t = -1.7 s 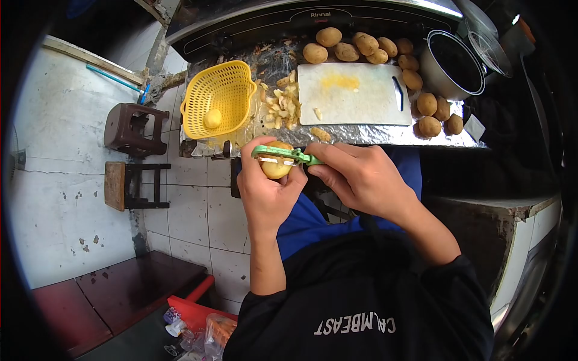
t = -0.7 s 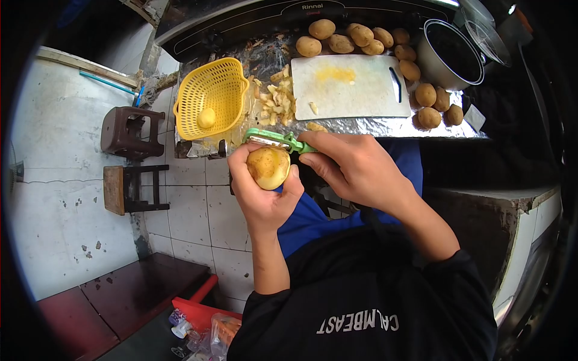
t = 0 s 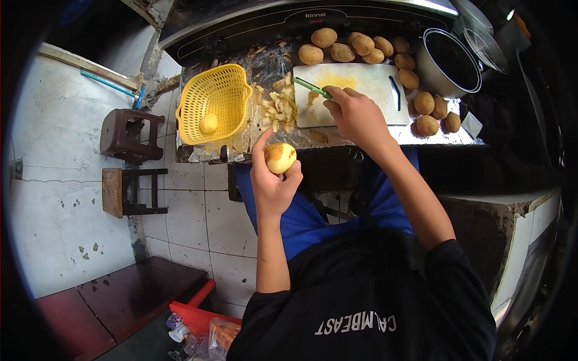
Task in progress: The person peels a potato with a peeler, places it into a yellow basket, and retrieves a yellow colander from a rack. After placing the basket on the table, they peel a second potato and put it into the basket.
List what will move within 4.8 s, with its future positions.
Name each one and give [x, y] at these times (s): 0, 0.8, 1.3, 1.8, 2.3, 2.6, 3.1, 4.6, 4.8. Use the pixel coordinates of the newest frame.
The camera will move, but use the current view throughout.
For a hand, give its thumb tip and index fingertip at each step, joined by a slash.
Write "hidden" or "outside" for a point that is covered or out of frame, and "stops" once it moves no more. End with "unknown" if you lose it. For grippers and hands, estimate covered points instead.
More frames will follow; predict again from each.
partly peeled potato: [280, 158] [279, 166] [281, 177] [285, 185] [277, 184] [275, 184] [264, 185] [268, 184] [270, 184]
green vegetable peeler: [322, 93] [334, 96] [334, 96] [334, 96] [334, 96] [334, 96] [330, 92] [300, 127] [297, 186]
left hand: [296, 164]/[271, 131] [293, 177]/[277, 139] [297, 185]/[278, 151] [305, 190]/[281, 164] [304, 185]/[275, 159] [303, 184]/[272, 159] [281, 185]/[264, 165] [289, 184]/[263, 167] [298, 187]/[266, 165]
right hand: [327, 109]/[328, 97] [405, 282]/[402, 281] [408, 264]/[408, 262] [349, 135]/[344, 121] [285, 199]/[281, 162] [286, 182]/[281, 164] [337, 103]/[339, 89] [313, 140]/[313, 124] [309, 197]/[308, 178]

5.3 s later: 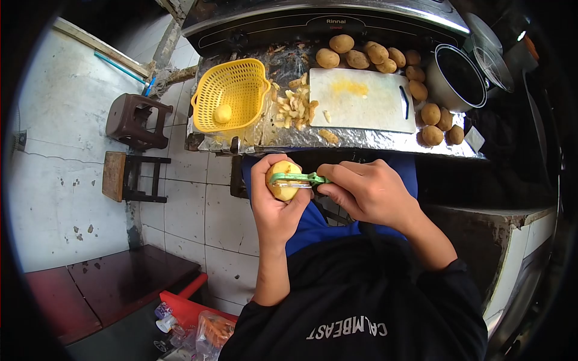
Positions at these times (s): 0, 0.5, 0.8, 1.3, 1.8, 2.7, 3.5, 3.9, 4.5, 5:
partly peeled potato: [284, 180] [287, 187] [282, 165] [289, 137] [294, 148] [287, 162] [286, 158] [287, 134] [277, 119] [282, 138]
green vegetable peeler: [312, 180] [309, 165] [301, 137] [308, 114] [317, 132] [315, 165] [312, 139] [299, 114] [301, 101] [314, 141]
left hand: [309, 184]/[284, 157] [314, 190]/[288, 168] [306, 171]/[280, 139] [308, 143]/[287, 123] [317, 155]/[288, 126] [309, 173]/[289, 135] [307, 171]/[286, 132] [303, 144]/[292, 106] [296, 121]/[277, 101] [304, 146]/[286, 116]
right hand: [324, 191]/[325, 174] [322, 180]/[321, 162] [308, 150]/[314, 140] [299, 140]/[306, 115] [310, 155]/[310, 142] [326, 180]/[330, 165] [320, 153]/[325, 144] [307, 128]/[308, 116] [308, 110]/[315, 107] [325, 154]/[329, 144]

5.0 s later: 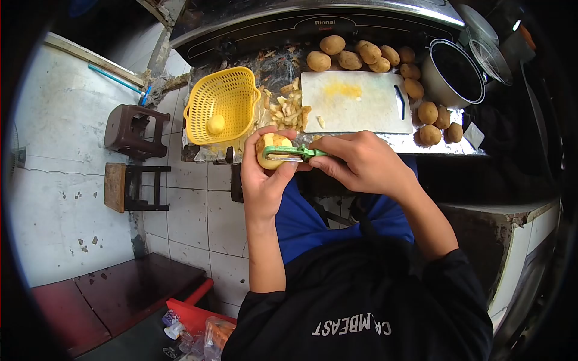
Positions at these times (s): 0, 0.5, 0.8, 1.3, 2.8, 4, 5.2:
partly peeled potato: [273, 151] [274, 172] [276, 172] [282, 161] [295, 149] [286, 170] [274, 129]
green vegetable peeler: [304, 153] [300, 157] [295, 151] [295, 133] [305, 123] [309, 163] [300, 121]
left hand: [295, 158]/[275, 128] [297, 175]/[276, 144] [298, 178]/[278, 145] [298, 176]/[286, 129] [283, 161]/[288, 129] [294, 185]/[279, 142] [278, 143]/[267, 106]
right hand: [316, 166]/[320, 154] [312, 171]/[318, 164] [308, 166]/[316, 158] [306, 148]/[302, 129] [307, 168]/[301, 126] [320, 181]/[324, 163] [307, 133]/[309, 126]

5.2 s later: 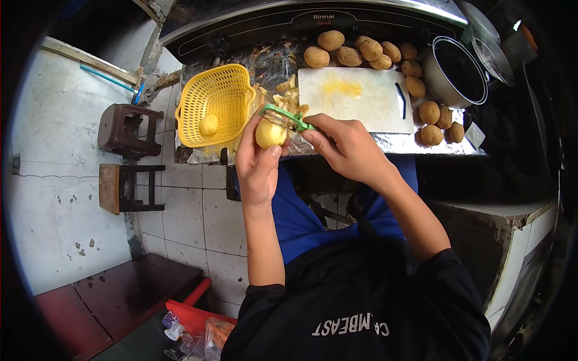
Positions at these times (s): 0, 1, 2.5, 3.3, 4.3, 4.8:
partly peeled potato: [271, 133] [269, 137] [270, 162] [266, 143] [254, 154] [262, 167]
green vegetable peeler: [299, 124] [294, 98] [300, 160] [286, 97] [292, 159] [286, 149]
left hand: [276, 148]/[263, 107] [268, 152]/[271, 114] [271, 179]/[267, 132] [263, 158]/[264, 117] [242, 173]/[254, 128] [250, 189]/[260, 135]
right hand: [306, 137]/[308, 129] [299, 111]/[304, 106] [308, 176]/[323, 168] [290, 108]/[298, 102] [299, 173]/[308, 159] [292, 169]/[304, 158]

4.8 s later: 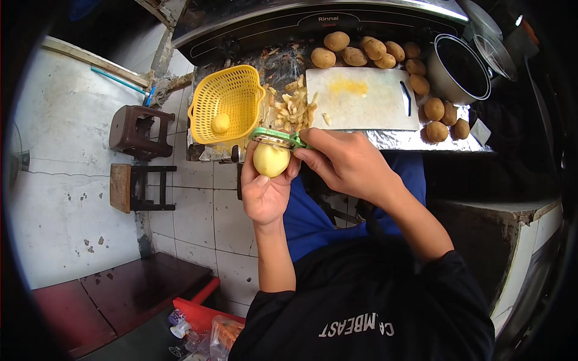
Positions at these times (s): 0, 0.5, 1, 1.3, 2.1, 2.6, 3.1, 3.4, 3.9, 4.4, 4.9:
partly peeled potato: [271, 158] [269, 160] [272, 161] [268, 153] [274, 139] [273, 142] [266, 127] [265, 126] [259, 136] [264, 135] [254, 148]
green vegetable peeler: [294, 141] [283, 138] [285, 127] [295, 112] [295, 99] [299, 100] [299, 98] [301, 84] [286, 137] [282, 98] [290, 90]
left hand: [259, 179]/[269, 128] [256, 182]/[265, 130] [257, 185]/[270, 127] [256, 174]/[265, 117] [272, 155]/[271, 114] [276, 157]/[269, 114] [265, 139]/[262, 103] [265, 138]/[258, 105] [257, 148]/[255, 114] [267, 146]/[258, 113] [276, 146]/[255, 129]
right hand: [299, 159]/[310, 149] [290, 156]/[296, 142] [288, 147]/[294, 132] [280, 134]/[283, 126] [277, 112]/[280, 121] [280, 112]/[279, 122] [282, 113]/[285, 121] [287, 100]/[297, 101] [297, 152]/[295, 134] [287, 115]/[289, 101] [302, 102]/[294, 83]

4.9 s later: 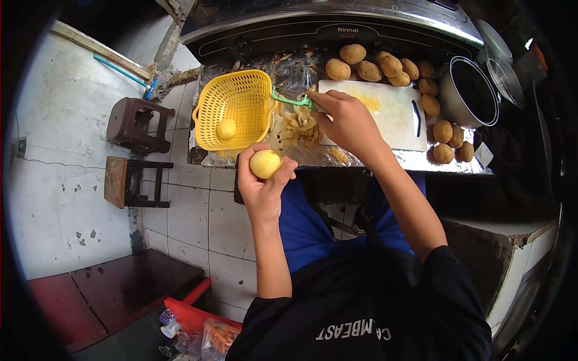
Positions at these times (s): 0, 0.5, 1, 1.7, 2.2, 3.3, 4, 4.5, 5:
partly peeled potato: [266, 163] [278, 170] [287, 164] [296, 165] [315, 196] [313, 224] [302, 194] [306, 152] [293, 144]
green vegetable peeler: [305, 103] [316, 103] [330, 97] [322, 141] [341, 161] [348, 220] [323, 175] [311, 120] [315, 104]
left hand: [290, 163]/[267, 142] [300, 170]/[281, 150] [274, 154]/[286, 141] [304, 182]/[276, 130] [320, 213]/[305, 166] [323, 251]/[298, 182] [288, 214]/[301, 159] [297, 166]/[307, 129] [300, 150]/[286, 124]
right hand: [317, 117]/[310, 96] [308, 121]/[320, 103] [309, 114]/[312, 113] [294, 173]/[299, 162] [336, 210]/[335, 158] [369, 236]/[366, 214] [341, 192]/[333, 167] [327, 132]/[321, 117] [326, 119]/[321, 102]

